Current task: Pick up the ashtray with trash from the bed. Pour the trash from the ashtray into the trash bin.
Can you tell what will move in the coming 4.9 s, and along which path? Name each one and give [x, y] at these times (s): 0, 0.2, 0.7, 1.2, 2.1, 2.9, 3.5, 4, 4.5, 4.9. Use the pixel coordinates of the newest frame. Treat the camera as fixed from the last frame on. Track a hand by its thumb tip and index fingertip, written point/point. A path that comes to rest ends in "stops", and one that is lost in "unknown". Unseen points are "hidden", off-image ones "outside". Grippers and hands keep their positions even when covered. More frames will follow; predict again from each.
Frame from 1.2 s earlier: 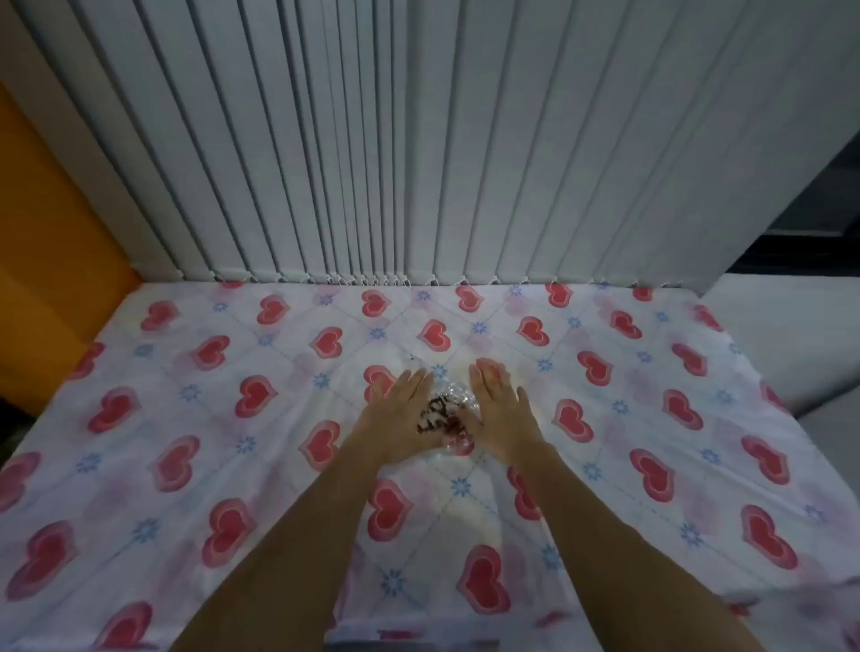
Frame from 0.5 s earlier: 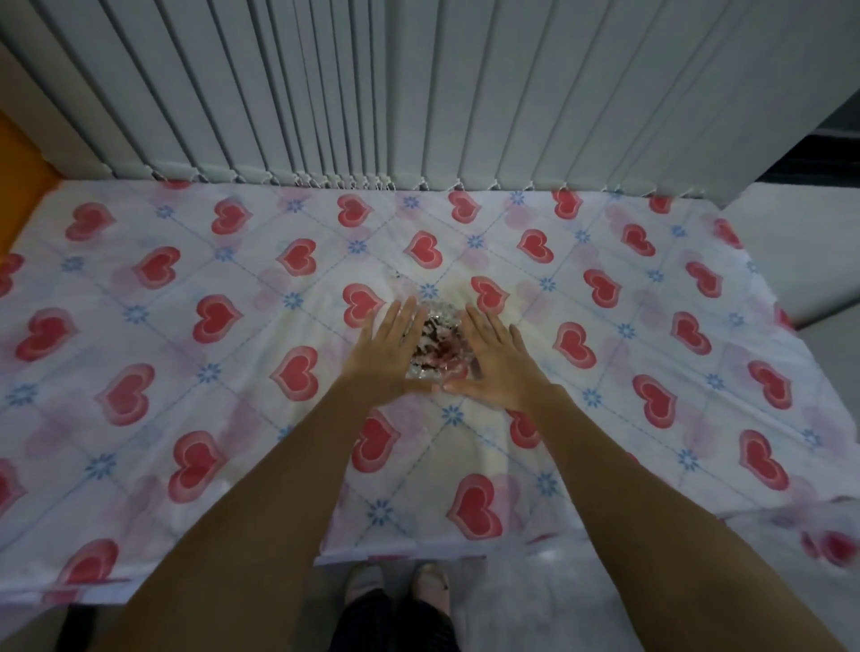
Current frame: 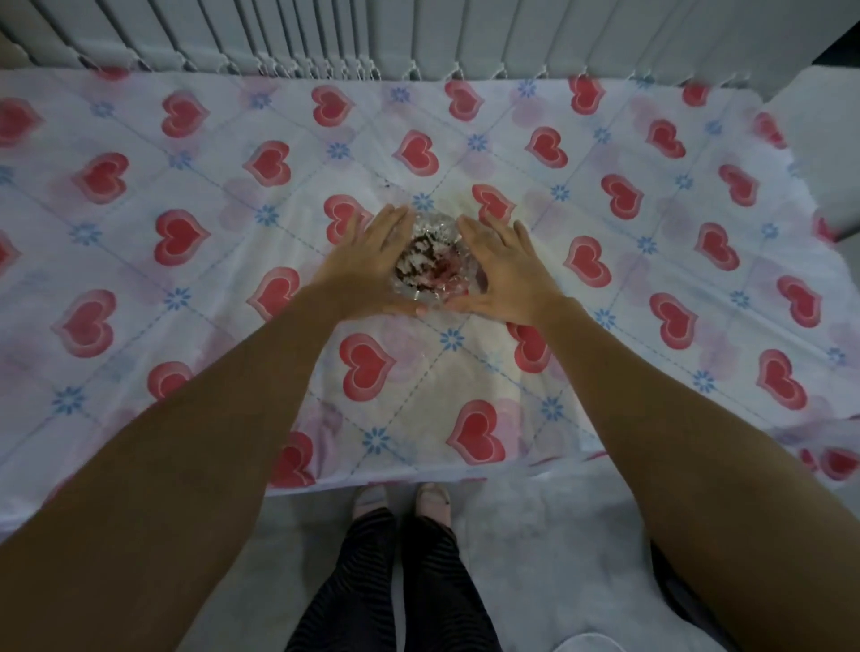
clear cut-glass ashtray: [433, 261] [433, 261] [436, 261] [475, 169] outside outside outside [774, 612] [760, 613] [740, 629]
left hand: [426, 311]/[407, 214] [414, 314]/[404, 219] [416, 309]/[406, 212] [443, 259]/[436, 79] outside outside outside [743, 579]/[766, 547] [736, 567]/[761, 543] [739, 570]/[762, 541]
right hand: [444, 304]/[461, 217] [446, 303]/[462, 218] [448, 306]/[467, 217] [489, 247]/[523, 103] outside outside outside [783, 627]/[815, 627] [772, 628]/[762, 611] [754, 651]/[748, 629]

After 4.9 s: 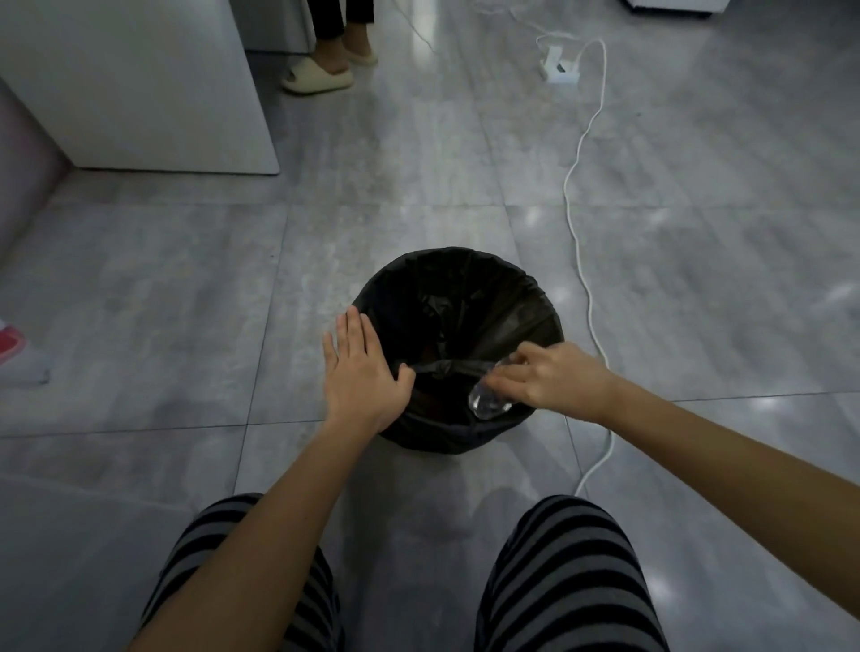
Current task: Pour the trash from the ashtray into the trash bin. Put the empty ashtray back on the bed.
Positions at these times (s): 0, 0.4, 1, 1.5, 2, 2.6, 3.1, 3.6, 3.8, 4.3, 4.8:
clear cut-glass ashtray: [494, 391] [494, 404] [504, 416] [501, 387] [502, 357] [582, 192] hidden hidden hidden hidden hidden
left hand: [406, 361]/[359, 311] [409, 356]/[363, 308] [414, 357]/[370, 310] [421, 358]/[380, 308] [475, 366]/[431, 302] [592, 285]/[494, 137] unknown
right hand: [525, 377]/[493, 378] [523, 380]/[485, 380] [514, 381]/[483, 377] [532, 363]/[502, 355] [520, 340]/[510, 305] [612, 142]/[594, 111] unknown

